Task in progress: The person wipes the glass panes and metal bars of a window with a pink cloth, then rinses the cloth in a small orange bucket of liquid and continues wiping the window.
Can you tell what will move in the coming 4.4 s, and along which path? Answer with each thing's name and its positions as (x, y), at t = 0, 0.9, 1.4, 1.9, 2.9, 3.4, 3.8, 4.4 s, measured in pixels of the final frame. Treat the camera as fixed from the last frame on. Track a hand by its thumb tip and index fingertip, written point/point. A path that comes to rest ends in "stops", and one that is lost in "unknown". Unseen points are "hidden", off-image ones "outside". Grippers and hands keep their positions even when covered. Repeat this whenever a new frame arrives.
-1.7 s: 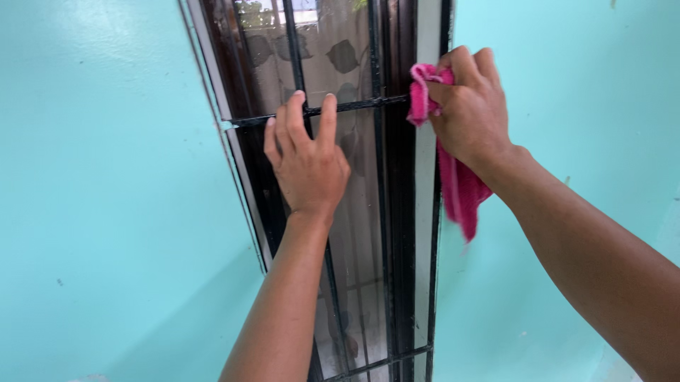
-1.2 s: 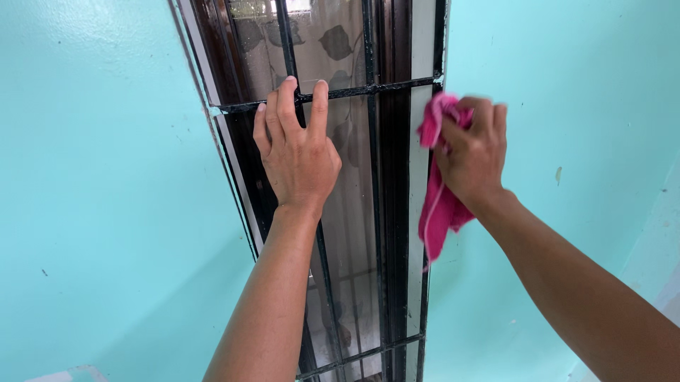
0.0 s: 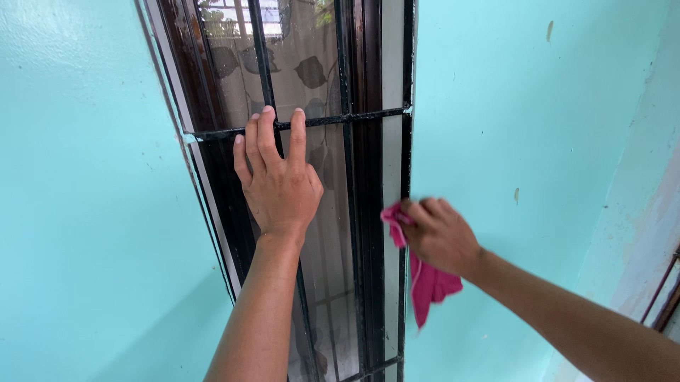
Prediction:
pink cloth: (421, 270) (427, 334) outside outside outside stops
left hand: (293, 159)/(299, 112) (392, 269)/(388, 242) (483, 368)/(487, 368) outside outside outside outside outside
right hand: (401, 231)/(404, 228) (414, 307)/(418, 297) (478, 359)/(488, 341) outside outside outside outside outside

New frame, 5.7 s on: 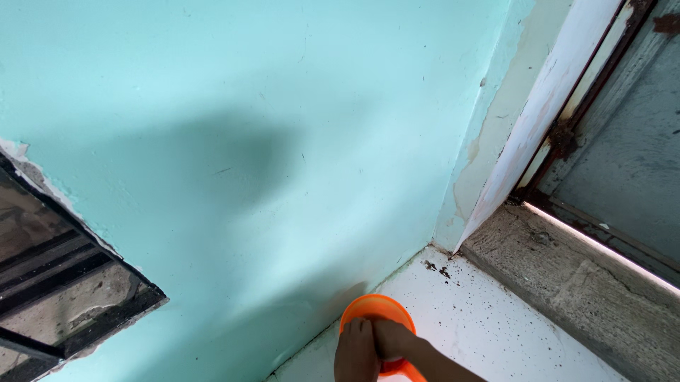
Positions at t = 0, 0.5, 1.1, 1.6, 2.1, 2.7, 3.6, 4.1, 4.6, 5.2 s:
pink cloth: hidden (381, 319) (378, 330) (361, 322) (382, 334) hidden hidden (372, 323) (380, 328) (379, 331)
left hand: (371, 350)/(369, 328) (390, 330)/(378, 333) (369, 320)/(373, 314) (340, 313)/(348, 305) (362, 298)/(370, 301) (349, 306)/(368, 303) (359, 310)/(367, 308) (344, 305)/(362, 303) (358, 312)/(359, 306) (360, 317)/(355, 312)
right hand: (376, 349)/(378, 343) (365, 292)/(368, 300) (369, 302)/(376, 313) (354, 295)/(355, 313) (363, 291)/(364, 306) (360, 290)/(364, 312) (365, 294)/(367, 312) (358, 290)/(363, 303) (364, 308)/(374, 310) (369, 320)/(368, 320)

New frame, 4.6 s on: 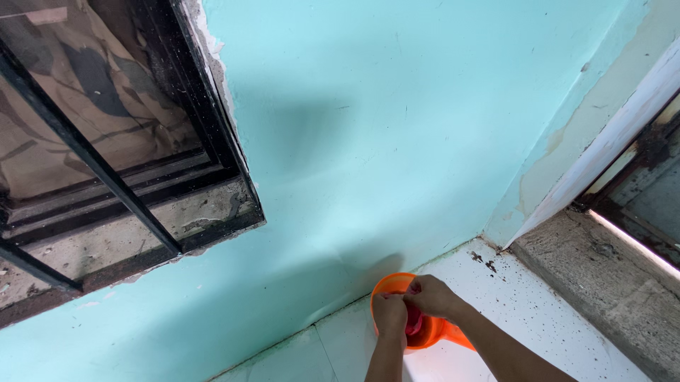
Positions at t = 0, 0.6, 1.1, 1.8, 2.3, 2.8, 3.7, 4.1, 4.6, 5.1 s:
pink cloth: (413, 317) (413, 319) (412, 321) (407, 302) (410, 304) (409, 281) (408, 283) (407, 284) hidden hidden
left hand: (395, 298)/(396, 293) (396, 302)/(390, 298) (391, 298)/(397, 294) (390, 284)/(400, 284) (387, 283)/(397, 285) (389, 281)/(404, 285) (397, 286)/(406, 287) (389, 279)/(399, 288) (388, 276)/(410, 277) (399, 286)/(409, 284)
right hand: (403, 294)/(410, 299) (399, 310)/(396, 311) (405, 292)/(407, 294) (414, 267)/(412, 273) (411, 282)/(401, 286) (397, 276)/(402, 288) (408, 265)/(409, 292) (411, 263)/(411, 276) (401, 257)/(402, 285) (407, 257)/(413, 286)

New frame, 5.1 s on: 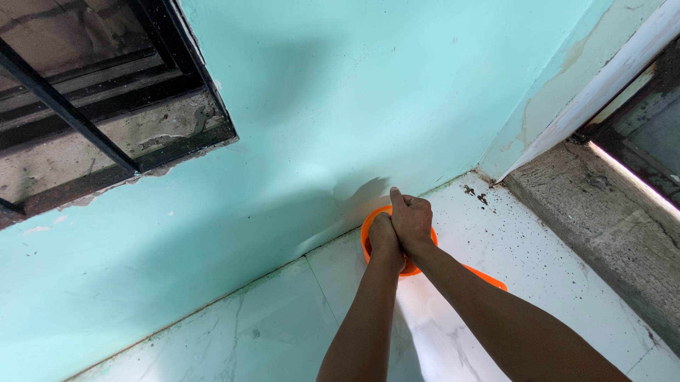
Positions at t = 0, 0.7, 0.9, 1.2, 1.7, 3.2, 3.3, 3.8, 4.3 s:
pink cloth: hidden hidden hidden hidden (383, 217) (389, 218) (391, 219) (392, 238) (396, 236)
left hand: (385, 219)/(395, 218) (386, 217)/(395, 217) (385, 216)/(396, 216) (388, 214)/(397, 218) (371, 211)/(391, 211) (373, 198)/(371, 205) (375, 199)/(372, 208) (370, 190)/(380, 209) (366, 197)/(376, 211)
right hand: (393, 190)/(398, 218) (393, 188)/(394, 215) (393, 187)/(390, 213) (393, 187)/(396, 214) (389, 187)/(389, 214) (390, 205)/(397, 215) (389, 208)/(397, 216) (390, 204)/(383, 215) (392, 200)/(388, 219)

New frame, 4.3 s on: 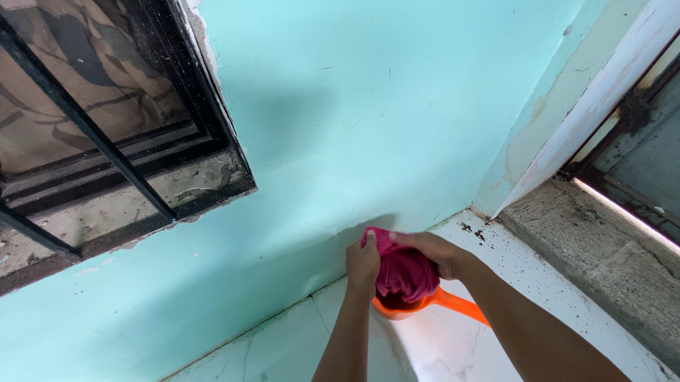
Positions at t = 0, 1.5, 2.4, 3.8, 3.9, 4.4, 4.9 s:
pink cloth: (402, 267) (393, 254) (389, 247) (377, 232) (379, 236) (374, 228) (380, 250)
left hand: (370, 231)/(381, 244) (372, 238)/(362, 258) (346, 239)/(352, 262) (320, 241)/(313, 237) (316, 243)/(310, 233) (313, 239)/(309, 251) (342, 223)/(338, 228)
right hand: (395, 233)/(393, 251) (403, 204)/(381, 226) (409, 198)/(397, 206) (426, 197)/(427, 204) (428, 200)/(426, 201) (434, 197)/(436, 199) (390, 216)/(395, 209)

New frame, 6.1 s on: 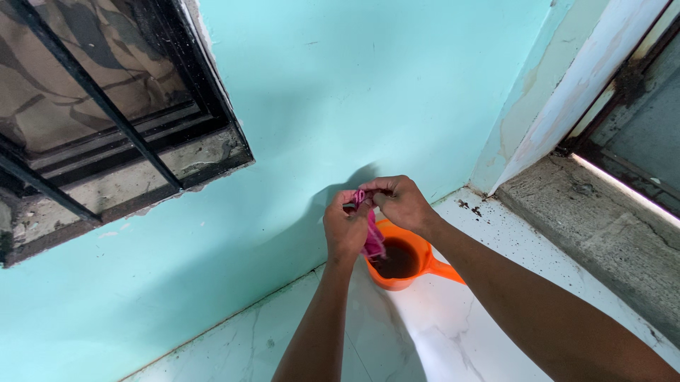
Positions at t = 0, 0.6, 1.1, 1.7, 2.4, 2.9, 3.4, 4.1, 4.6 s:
pink cloth: (371, 226) (376, 206) (377, 215) (335, 88) hidden hidden hidden hidden hidden
left hand: (366, 200)/(362, 198) (346, 202)/(343, 202) (364, 209)/(358, 205) (303, 79)/(292, 78) unknown
right hand: (377, 196)/(361, 190) (394, 185)/(396, 184) (388, 192)/(389, 187) (346, 64)/(356, 70) unknown

